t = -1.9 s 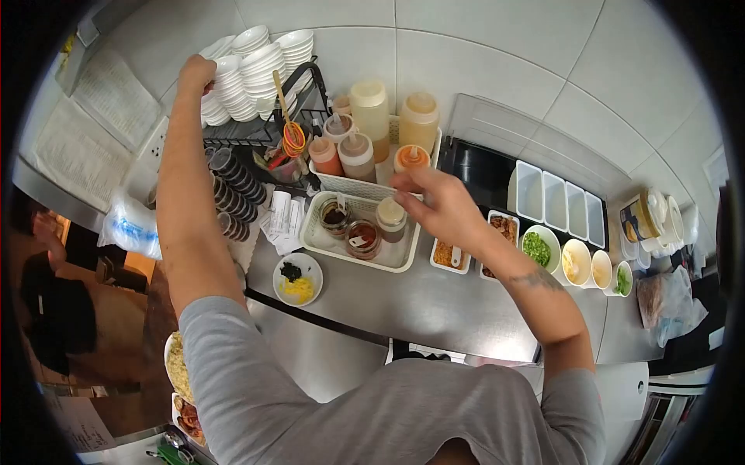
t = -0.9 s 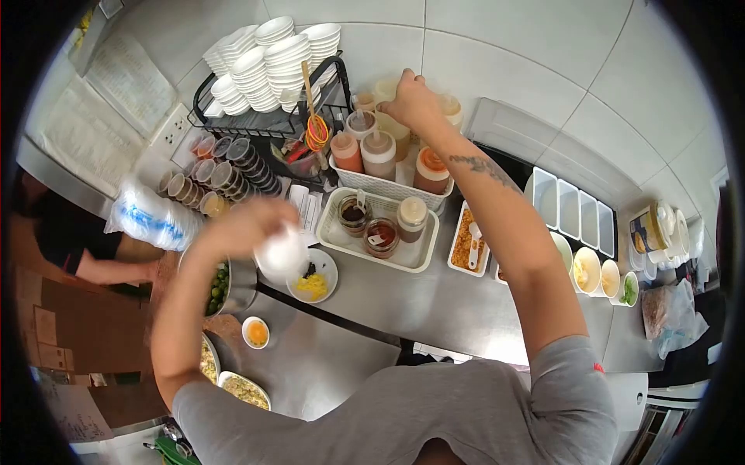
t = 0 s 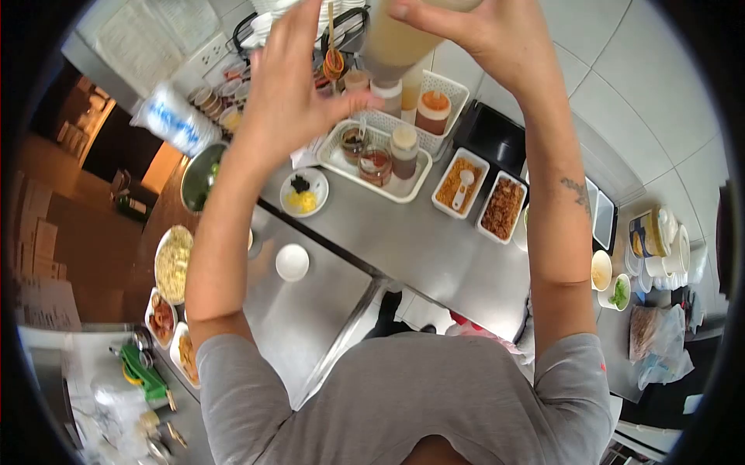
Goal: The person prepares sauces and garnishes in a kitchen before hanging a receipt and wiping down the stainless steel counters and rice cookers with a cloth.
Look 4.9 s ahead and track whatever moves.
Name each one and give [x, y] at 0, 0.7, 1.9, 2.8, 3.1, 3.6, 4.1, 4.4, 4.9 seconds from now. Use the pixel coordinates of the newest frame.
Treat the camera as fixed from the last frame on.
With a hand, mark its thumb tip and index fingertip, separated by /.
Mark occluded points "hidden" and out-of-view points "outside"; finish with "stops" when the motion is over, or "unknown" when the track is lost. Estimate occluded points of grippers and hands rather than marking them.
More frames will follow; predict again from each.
white sauce cup: hidden hidden hidden hidden hidden [269, 33] [239, 25] [227, 90] [298, 224]
squeeze bottle of light brown sauce: [402, 41] [228, 270] [209, 277] [287, 227] [446, 31] [444, 71] stops
squeeze bottle of dark sauce: [376, 67] [376, 67] [376, 67] [376, 67] [376, 67] [376, 67] [376, 67] [376, 67] [370, 43]
left hand: [372, 106]/[331, 6] [252, 285]/[258, 253] [218, 281]/[226, 263] [301, 261]/[280, 208] [258, 31]/[260, 24] [264, 23]/[265, 20] [223, 21]/[226, 25] [207, 88]/[209, 90] [281, 228]/[282, 224]
right hand: [426, 6]/outside [403, 264]/[400, 228] [358, 260]/[348, 229] [300, 229]/[307, 172] [427, 23]/[467, 1] [433, 65]/[460, 49] [373, 50]/[376, 44] [370, 40]/[372, 37] outside

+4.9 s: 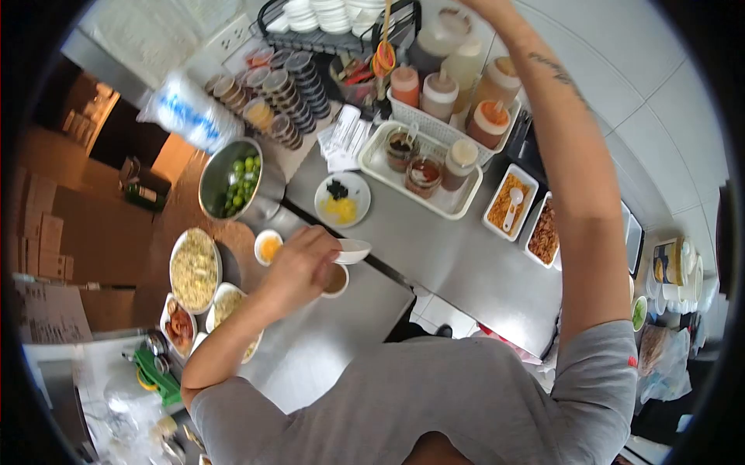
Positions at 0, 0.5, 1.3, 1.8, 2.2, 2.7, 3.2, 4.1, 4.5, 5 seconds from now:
white sauce cup: [350, 250] [352, 290] stops
squeeze bottle of dark sauce: [436, 42] [536, 178] [311, 321] [306, 315] [294, 323] [298, 324] [302, 321] [466, 38] [470, 39] [480, 51]
left hand: [331, 255]/[334, 251] [357, 320]/[357, 310] [318, 360]/[302, 320] [300, 334]/[301, 309] [290, 343]/[289, 316] [294, 346]/[293, 323] [304, 346]/[295, 320] [487, 58]/[438, 6] [488, 44]/[457, 12] [495, 56]/[455, 15]

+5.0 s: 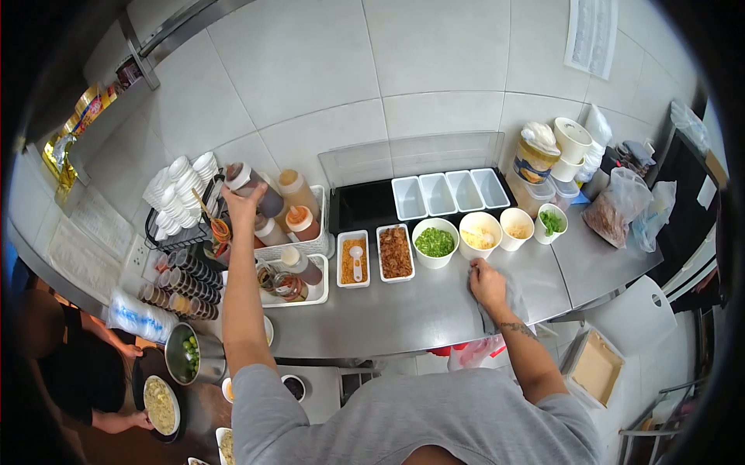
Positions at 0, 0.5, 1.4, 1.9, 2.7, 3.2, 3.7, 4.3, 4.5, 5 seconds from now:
squeeze bottle of dark sauce: [255, 189] [273, 200] [281, 211] [281, 211] [281, 211] hidden hidden hidden hidden hidden
left hand: [264, 185]/[234, 176] [279, 199]/[251, 180] [215, 213]/[216, 226] [218, 271]/[218, 281] [399, 429]/[396, 428] [476, 457]/[466, 462] outside unknown
right hand: [476, 269]/[475, 265] [476, 270]/[475, 266] [473, 272]/[471, 267] [474, 270]/[473, 266] [486, 269]/[484, 263] [496, 296]/[492, 287] [454, 347]/[453, 337] outside outside outside

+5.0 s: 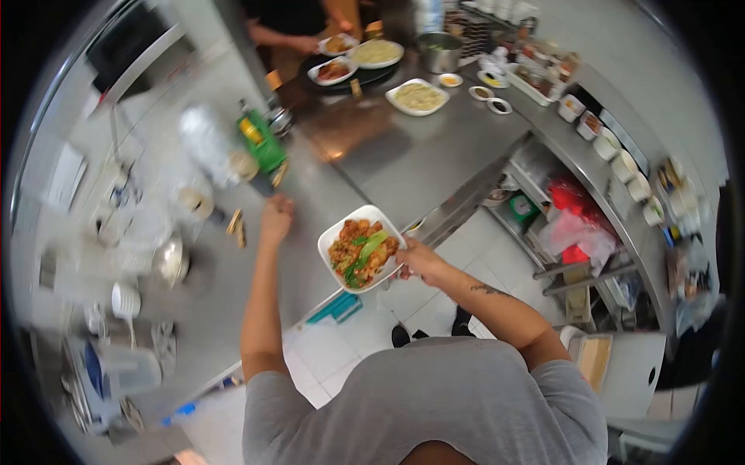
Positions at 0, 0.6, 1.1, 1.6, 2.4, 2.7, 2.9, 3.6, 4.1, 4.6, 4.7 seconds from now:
square white dish of stir-fry with greens: [362, 249] [387, 202] [349, 203] [347, 211] [325, 168] [317, 150] stops
wooden clothespin: [279, 174] [304, 189] [345, 222] [360, 240] hidden hidden hidden hidden hidden hidden hidden
single paper receipt: hidden hidden hidden hidden hidden hidden hidden [642, 23] [642, 23] [639, 34] [632, 37]
left hand: [288, 205]/[282, 195] [295, 183]/[297, 181] [338, 222]/[335, 218] [310, 211]/[310, 201] [310, 190]/[321, 188] [294, 172]/[303, 178] [386, 134]/[392, 144] [592, 45]/[594, 50] [631, 14]/[631, 16] [630, 24]/[632, 21] [621, 24]/[626, 20]
right hand: [395, 259]/[385, 244] [411, 223]/[409, 211] [378, 216]/[372, 215] [373, 224]/[368, 226] [394, 186]/[388, 187] [530, 196]/[524, 193] [589, 194]/[586, 192] [633, 93]/[631, 91] [626, 169]/[626, 172] [625, 182]/[625, 186] [625, 181]/[625, 185]

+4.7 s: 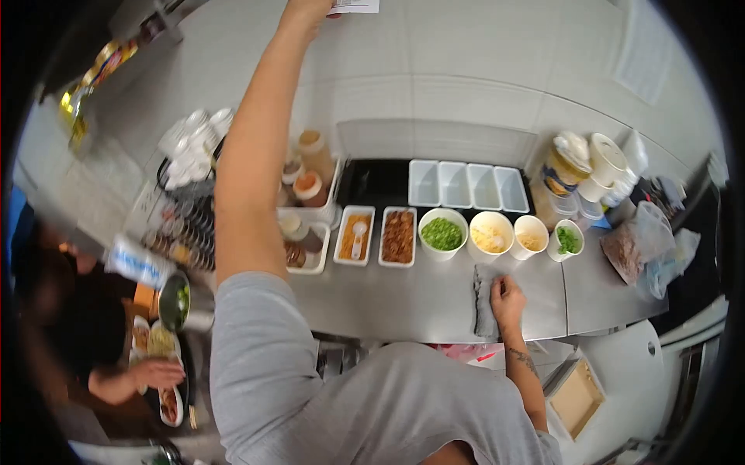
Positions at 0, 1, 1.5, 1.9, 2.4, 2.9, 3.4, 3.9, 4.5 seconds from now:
single paper receipt: [355, 7] [236, 251] [204, 228] [427, 315] [470, 290] stops
stack of paper receipts: [235, 251] [235, 251] [212, 237] [422, 307] [461, 299] stops
white tray of golden fried garlic with spoon: [355, 235] [355, 235] [355, 235] [355, 235] [355, 235] [360, 228] [370, 167] [375, 177] [385, 172]
left hand: outside [225, 243]/[221, 242] [190, 223]/[193, 224] [412, 289]/[412, 291] [413, 276]/[409, 261] [368, 249]/[345, 219] [378, 184]/[354, 159] [387, 196]/[359, 172] [408, 241]/[379, 194]
right hand: [498, 280]/[499, 283] [495, 279]/[498, 282] [507, 284]/[513, 284] [513, 285]/[518, 285] [517, 286]/[518, 284] [516, 283]/[517, 282] [518, 280]/[519, 281] stops

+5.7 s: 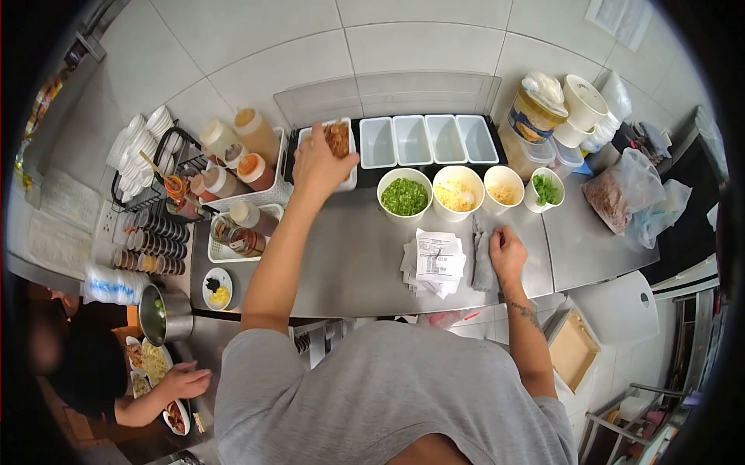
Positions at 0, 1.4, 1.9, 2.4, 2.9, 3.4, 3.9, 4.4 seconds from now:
white tray of golden fried garlic with spoon: [305, 139] [306, 147] [294, 174] [306, 219] [309, 210] [310, 217] stops
white tray of brown fried topping: [338, 151] [351, 245] [351, 245] [351, 245] [351, 245] [350, 237] [347, 201] [349, 200]
clear condiment box lid: [388, 98] [382, 96] [380, 111] [385, 140] stops
left hand: [355, 161]/[315, 123] [327, 156]/[323, 153] [314, 197]/[308, 190] [321, 242]/[315, 237] [331, 227]/[321, 226] [362, 276]/[343, 260] [367, 239]/[361, 226] [386, 229]/[382, 219]
right hand: [497, 235]/[498, 234] [415, 79]/[412, 68] [418, 103]/[419, 98] [422, 166]/[419, 154] [417, 163]/[420, 152] [419, 217]/[418, 209] [425, 211]/[428, 200] [441, 226]/[444, 222]

